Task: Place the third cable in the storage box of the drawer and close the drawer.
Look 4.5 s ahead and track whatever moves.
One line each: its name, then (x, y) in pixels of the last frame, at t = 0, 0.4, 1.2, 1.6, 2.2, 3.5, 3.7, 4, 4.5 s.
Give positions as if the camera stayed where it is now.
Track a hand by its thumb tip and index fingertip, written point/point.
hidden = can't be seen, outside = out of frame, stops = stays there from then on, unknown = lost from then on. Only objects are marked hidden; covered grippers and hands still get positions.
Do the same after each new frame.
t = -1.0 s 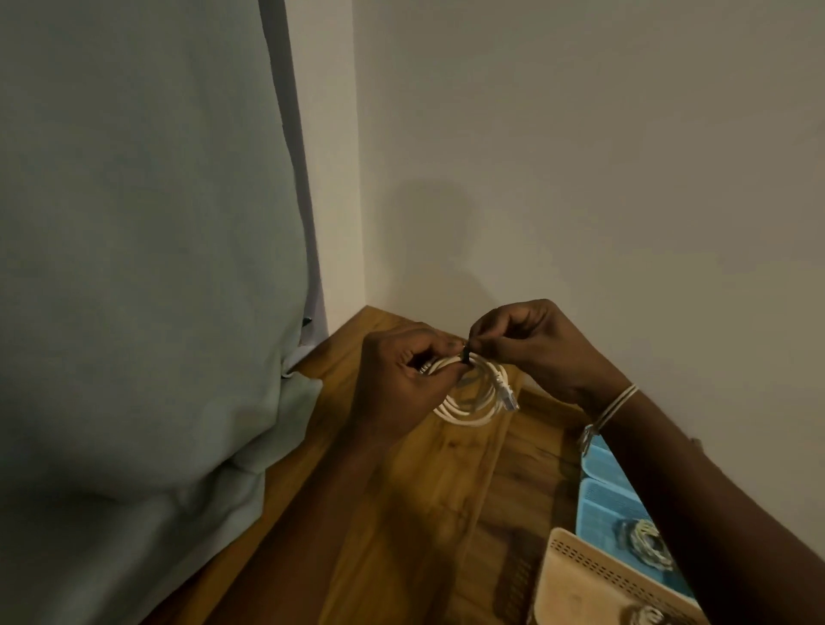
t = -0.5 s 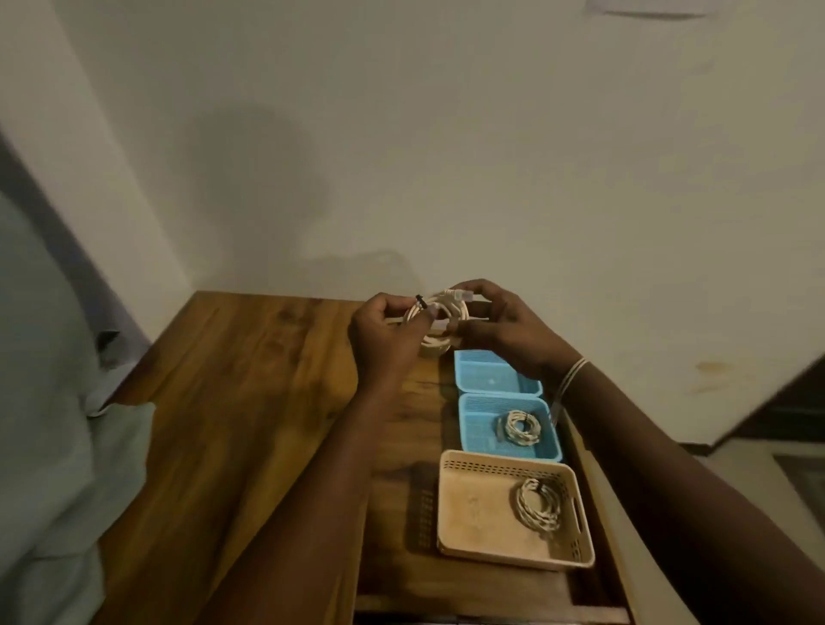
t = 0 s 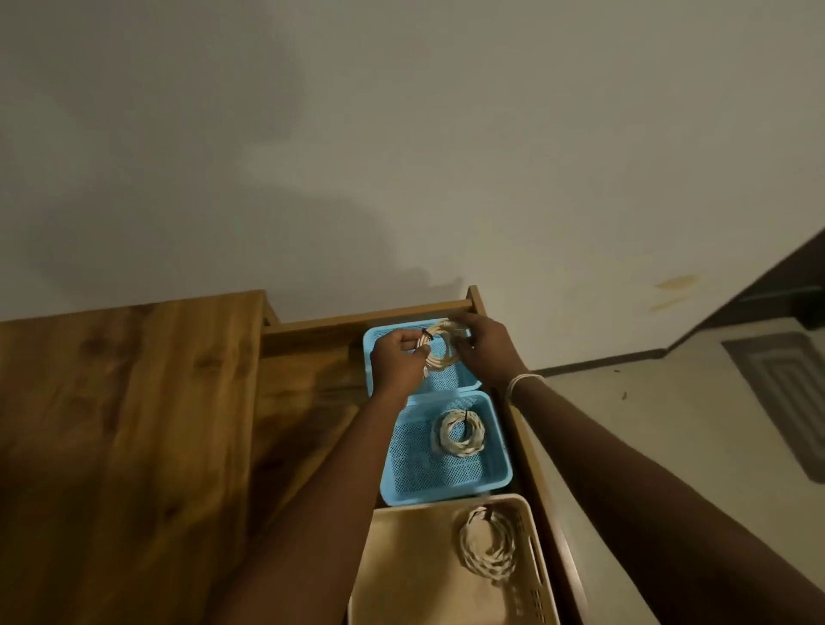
coiled white cable with black tie: (441, 345) (437, 349) (436, 359) (448, 360) (446, 355) (266, 385) (266, 385) hidden hidden
wooden drawer: (393, 470) (393, 470) (393, 470) (393, 470) (395, 442) (317, 464) (306, 477) (298, 474) hidden
left hand: (427, 349)/(422, 337) (425, 350)/(423, 342) (419, 351)/(421, 341) (448, 370)/(453, 364) (446, 373)/(448, 360) (245, 383)/(254, 378) (181, 420)/(190, 408) (187, 436)/(187, 420) (175, 450)/(163, 422)
right hand: (453, 339)/(449, 321) (454, 345)/(455, 347) (464, 351)/(461, 348) (473, 367)/(465, 367) (507, 372)/(513, 390) (317, 451)/(315, 467) (293, 459)/(290, 473) (253, 452)/(247, 470) (204, 452)/(243, 464)

